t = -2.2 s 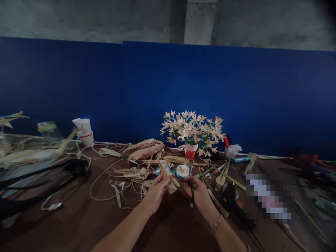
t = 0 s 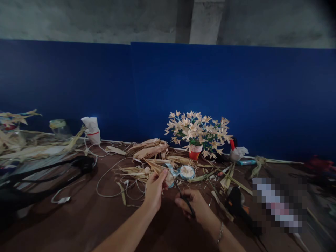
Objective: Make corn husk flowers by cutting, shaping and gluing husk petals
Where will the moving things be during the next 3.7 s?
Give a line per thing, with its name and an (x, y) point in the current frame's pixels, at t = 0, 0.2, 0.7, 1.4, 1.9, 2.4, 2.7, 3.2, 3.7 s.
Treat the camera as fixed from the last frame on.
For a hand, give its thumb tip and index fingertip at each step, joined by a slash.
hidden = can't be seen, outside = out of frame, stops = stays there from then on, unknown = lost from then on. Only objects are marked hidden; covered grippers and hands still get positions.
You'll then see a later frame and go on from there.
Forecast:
black-handled scissors: (182, 195) (182, 195) (184, 196) (187, 200) (186, 201) stops
right hand: (175, 200)/(177, 202) (175, 200)/(177, 204) (177, 201)/(179, 205) (182, 207)/(184, 208) (182, 210)/(182, 209) (183, 209)/(184, 211) (184, 208)/(184, 211) (183, 206)/(185, 210) (181, 205)/(181, 208)

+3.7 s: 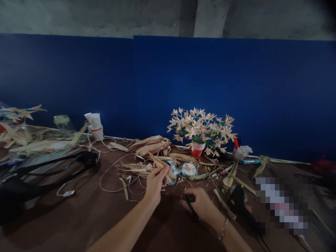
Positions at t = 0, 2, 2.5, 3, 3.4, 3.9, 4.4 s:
pointed corn husk piece: (162, 167) (168, 169) (171, 171) (167, 168) (160, 167) stops
left hand: (168, 167)/(168, 174) (173, 172)/(173, 177) (176, 174)/(175, 180) (171, 170)/(171, 175) (167, 167)/(167, 173) (167, 168)/(165, 178) (167, 169)/(167, 178)
right hand: (182, 202)/(182, 205) (187, 205)/(188, 205) (189, 207)/(191, 208) (188, 206)/(189, 205) (181, 207)/(181, 206) (177, 205)/(177, 206) (176, 204)/(177, 206)

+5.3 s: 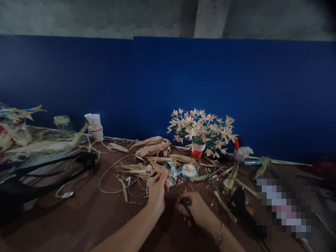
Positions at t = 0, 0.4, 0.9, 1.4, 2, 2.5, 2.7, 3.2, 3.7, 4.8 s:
pointed corn husk piece: (159, 169) (161, 170) (163, 171) (178, 174) (163, 163) (168, 167) (168, 166) (168, 165) (169, 166) (173, 168)
black-handled scissors: (182, 200) (184, 201) (191, 199) (198, 186) (186, 195) (187, 193) (187, 193) (187, 193) (188, 195) (188, 196)
left hand: (167, 171)/(168, 178) (169, 171)/(169, 178) (170, 171)/(171, 175) (186, 184)/(185, 182) (169, 169)/(169, 173) (174, 173)/(173, 177) stops
right hand: (176, 206)/(177, 208) (179, 207)/(179, 208) (185, 207)/(186, 203) (187, 186)/(191, 181) (180, 199)/(181, 199) (180, 196)/(182, 199) (179, 196)/(182, 200) (180, 196)/(183, 201) (182, 201)/(185, 203) (183, 202)/(185, 203)

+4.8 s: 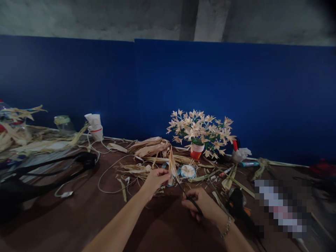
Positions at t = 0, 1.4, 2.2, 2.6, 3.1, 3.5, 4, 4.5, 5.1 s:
pointed corn husk piece: (172, 168) (169, 166) (167, 165) (167, 165) (166, 166) (166, 167) (166, 168) (167, 168) (178, 174)
black-handled scissors: (187, 197) (186, 198) (187, 197) (186, 197) (186, 196) (185, 196) (186, 196) (186, 196) (194, 188)
left hand: (172, 175)/(171, 177) (170, 171)/(169, 174) (170, 171)/(170, 172) (171, 171)/(171, 173) (171, 172)/(172, 174) (172, 173)/(172, 174) (174, 174)/(174, 176) (173, 174)/(173, 175) (183, 184)/(180, 185)
right hand: (182, 202)/(184, 204) (182, 206)/(184, 206) (181, 205)/(184, 205) (180, 203)/(183, 203) (181, 202)/(183, 202) (180, 202)/(181, 201) (180, 202)/(181, 201) (180, 202)/(182, 201) (185, 186)/(189, 180)

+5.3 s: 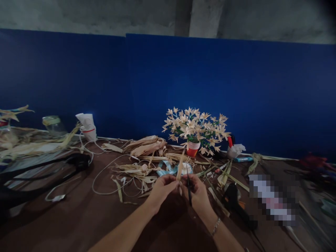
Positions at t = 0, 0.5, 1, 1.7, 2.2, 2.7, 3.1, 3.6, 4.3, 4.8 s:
pointed corn husk piece: (180, 172) (169, 166) (171, 167) (183, 178) (177, 181) (155, 162) (161, 171) (161, 166) stops
black-handled scissors: (188, 185) (184, 188) (191, 184) (196, 179) (193, 179) (175, 196) (177, 191) (177, 191) stops
left hand: (180, 182)/(178, 183) (169, 171)/(168, 176) (172, 175)/(170, 177) (181, 187)/(179, 190) (178, 183)/(176, 185) (161, 166)/(159, 170) (171, 175)/(171, 178) (167, 170)/(167, 172) (170, 171)/(167, 173) (167, 168)/(166, 172)
right hand: (180, 186)/(183, 179) (179, 193)/(179, 187) (184, 183)/(186, 177) (188, 182)/(191, 176) (185, 183)/(188, 177) (169, 202)/(170, 203) (170, 191)/(170, 194) (170, 194)/(172, 197) (170, 195)/(173, 199) (171, 195)/(174, 199)

